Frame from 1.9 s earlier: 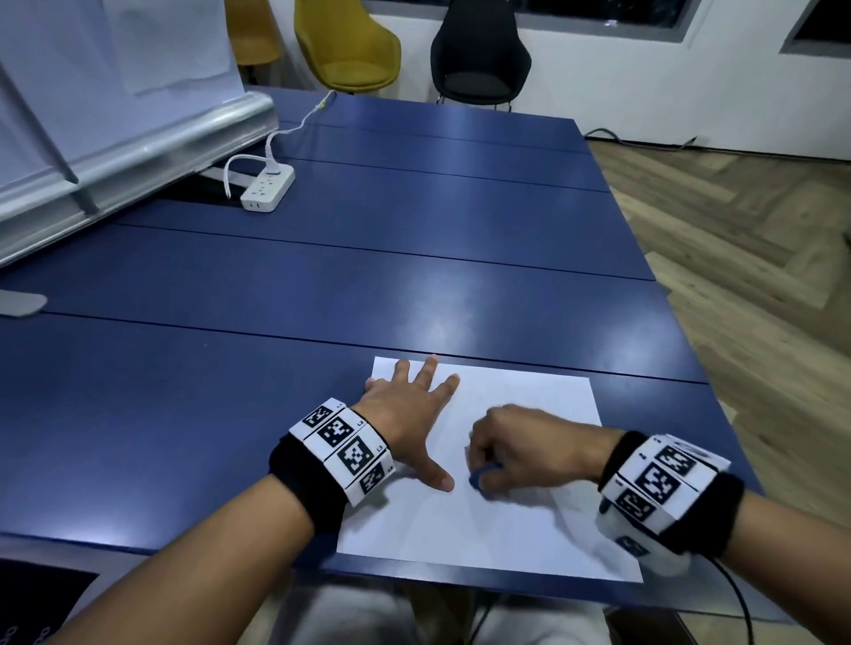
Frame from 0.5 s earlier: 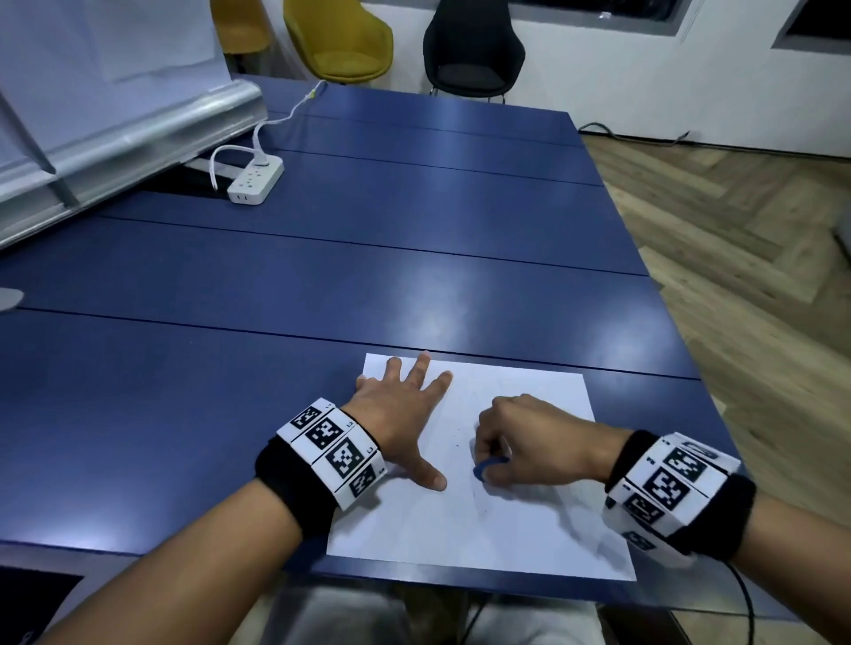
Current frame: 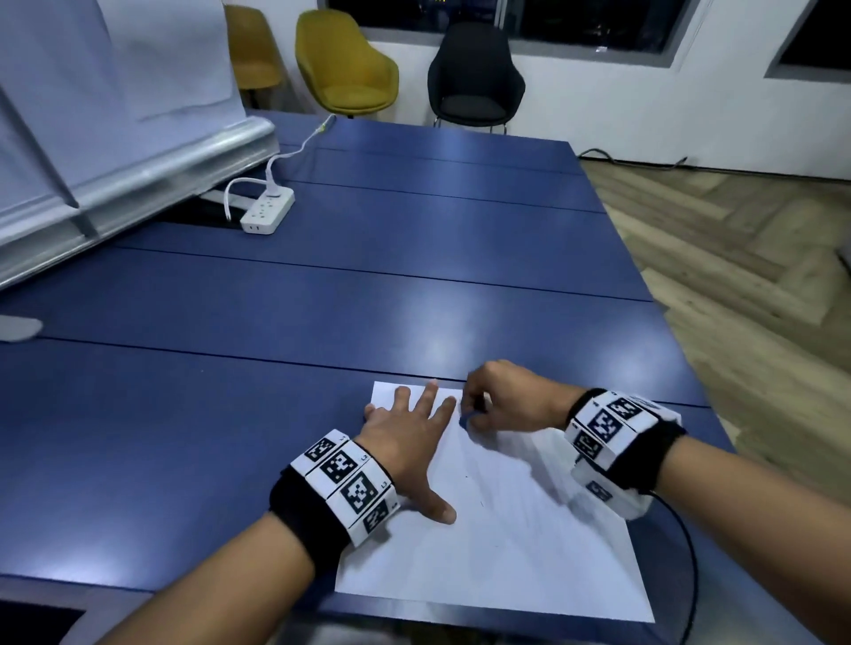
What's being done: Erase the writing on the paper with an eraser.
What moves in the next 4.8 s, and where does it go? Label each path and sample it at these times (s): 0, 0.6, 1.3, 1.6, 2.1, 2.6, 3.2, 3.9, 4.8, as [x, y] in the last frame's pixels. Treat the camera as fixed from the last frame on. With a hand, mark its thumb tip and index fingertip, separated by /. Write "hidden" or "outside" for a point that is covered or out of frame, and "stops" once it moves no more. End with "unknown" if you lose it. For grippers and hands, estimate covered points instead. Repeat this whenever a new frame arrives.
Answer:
small blue eraser: [467, 420] [468, 436] [472, 440] [475, 440] [481, 421] [485, 432] [486, 450] [487, 467] [503, 521]
right hand: [475, 424]/[475, 425] [476, 438]/[472, 436] [483, 448]/[480, 445] [485, 451]/[482, 444] [487, 426]/[485, 422] [490, 437]/[487, 431] [494, 454]/[492, 445] [497, 477]/[494, 472] [510, 527]/[508, 517]

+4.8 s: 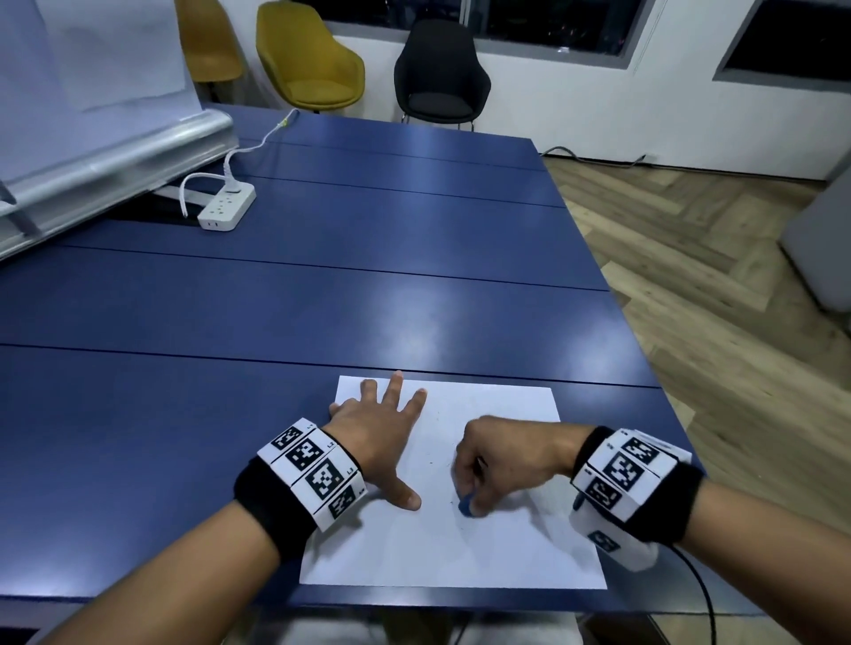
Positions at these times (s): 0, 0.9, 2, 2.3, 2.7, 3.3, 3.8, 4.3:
small blue eraser: [467, 505] [444, 415] [400, 458] [520, 494] [536, 548] [534, 540] stops
left hand: [409, 509]/[421, 389] [406, 508]/[419, 388] [408, 506]/[402, 374] [407, 506]/[403, 380] [503, 533]/[463, 497] [458, 511]/[411, 474] [400, 488]/[347, 451] [338, 427]/[279, 378]
right hand: [474, 510]/[472, 500] [451, 419]/[450, 417] [404, 463]/[410, 458] [507, 494]/[517, 495] [528, 557]/[515, 486] [528, 544]/[511, 482] stops

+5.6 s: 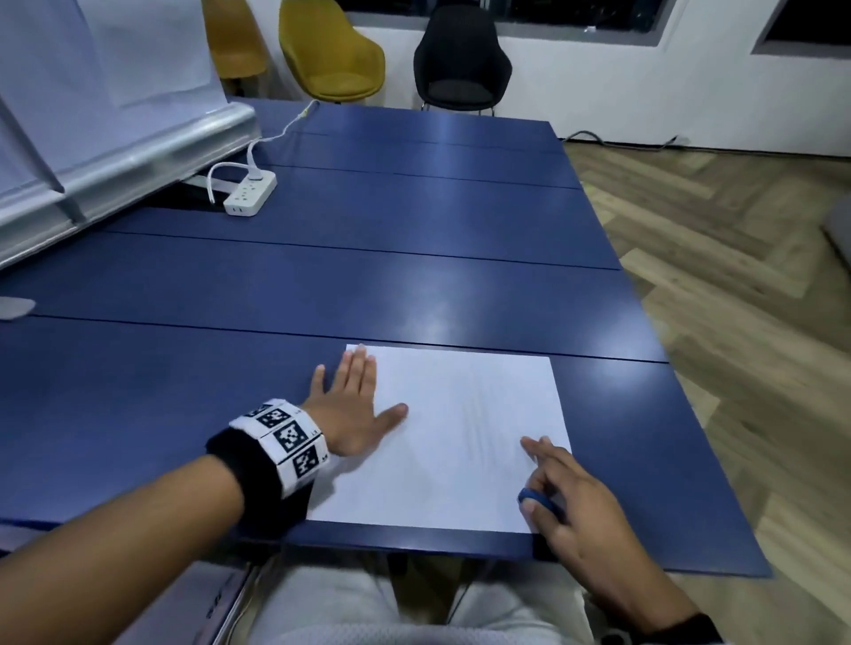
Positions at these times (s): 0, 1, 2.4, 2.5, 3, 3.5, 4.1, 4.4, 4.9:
small blue eraser: [535, 500] [459, 361] [462, 388] [463, 369] [461, 419] [465, 451] [469, 459] [467, 438] [475, 441]
left hand: [402, 407]/[370, 357] [433, 460]/[437, 360] stops
right hand: [524, 502]/[516, 489] [467, 368]/[455, 353] [473, 393]/[462, 382] [470, 378]/[465, 360] [470, 420]/[464, 404] [473, 454]/[466, 431] [478, 468]/[472, 443] [477, 448]/[470, 423] [485, 445]/[476, 429]

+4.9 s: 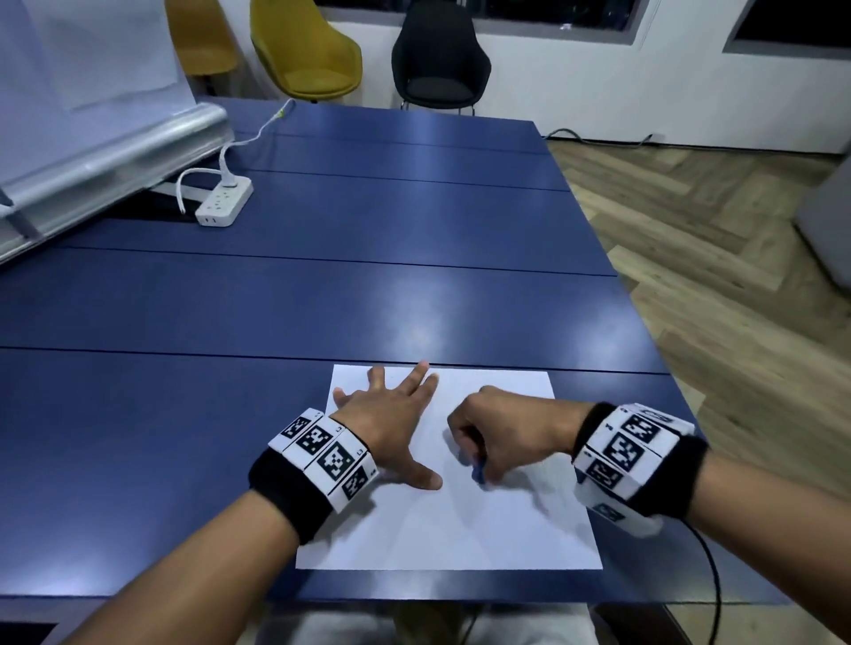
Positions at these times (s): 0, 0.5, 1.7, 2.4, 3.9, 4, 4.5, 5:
small blue eraser: [479, 472] [465, 454] [445, 407] [464, 389] [473, 382] [476, 401] [470, 401] [480, 458]
left hand: [435, 493]/[433, 382] [433, 494]/[441, 384] [429, 506]/[438, 389] [431, 504]/[441, 383] [429, 505]/[449, 387] stops
right hand: [489, 476]/[479, 460] [479, 463]/[465, 442] [456, 410]/[449, 396] [468, 390]/[463, 377] [480, 390]/[475, 374] [483, 405]/[476, 391] [482, 406]/[474, 390] [490, 463]/[482, 444]

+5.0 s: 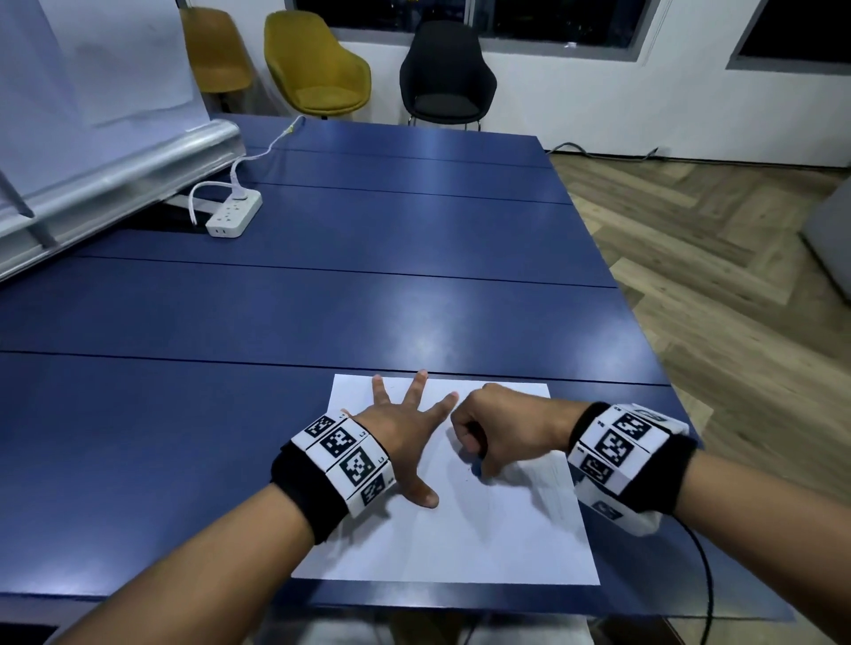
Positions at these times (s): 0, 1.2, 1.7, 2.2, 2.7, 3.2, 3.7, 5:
small blue eraser: [479, 467] [489, 494] [478, 451] [473, 400] [477, 420] [488, 480] [548, 535] [558, 549]
left hand: [424, 514]/[455, 398] [426, 514]/[450, 399] [427, 513]/[456, 398] [427, 515]/[452, 398] [426, 511]/[453, 396] [426, 513]/[450, 396] [429, 511]/[445, 397] [444, 501]/[389, 444]
right hand: [489, 472]/[480, 452] [502, 504]/[493, 480] [490, 457]/[482, 438] [485, 409]/[476, 386] [488, 423]/[479, 406] [506, 487]/[497, 472] [536, 545]/[533, 545] [555, 562]/[534, 497]

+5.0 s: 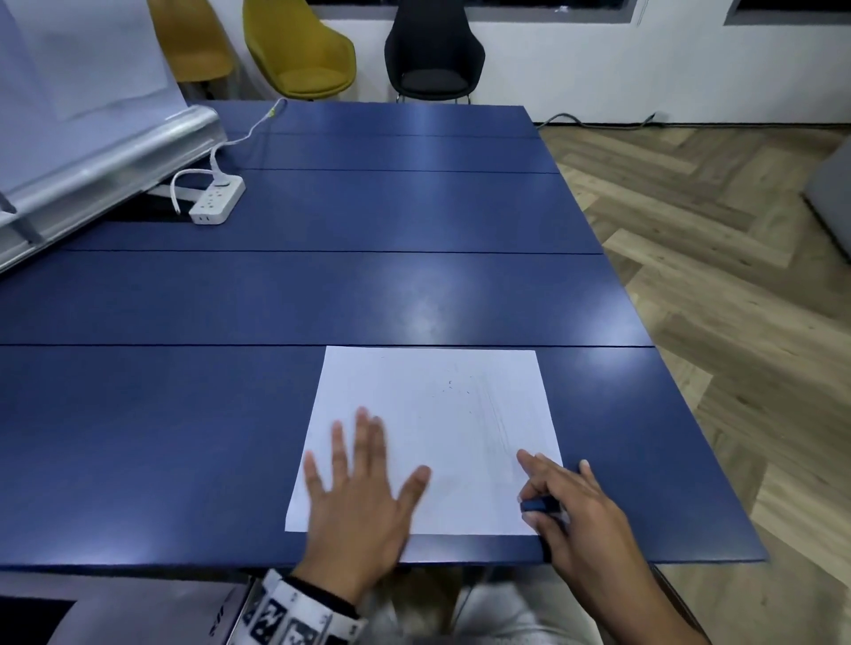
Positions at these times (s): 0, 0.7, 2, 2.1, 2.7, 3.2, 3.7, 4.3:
small blue eraser: [539, 505] [538, 506] [463, 358] [455, 356] [451, 363] [456, 391] [480, 392] [445, 367]
white sheet of paper: [431, 439] [431, 440] [431, 442] [431, 442] [432, 441] [420, 445] [401, 446] [402, 444]
left hand: [423, 462]/[373, 415] [417, 404]/[361, 364] [454, 440]/[428, 353] [454, 440]/[428, 351] [455, 441]/[428, 352] [445, 446]/[421, 356] [450, 457]/[434, 367] [448, 474]/[431, 361]
right hand: [537, 518]/[515, 458] [533, 513]/[513, 457] [469, 361]/[467, 361] [455, 357]/[457, 357] [459, 365]/[454, 365] [462, 392]/[454, 395] [482, 395]/[470, 398] [448, 370]/[447, 367]

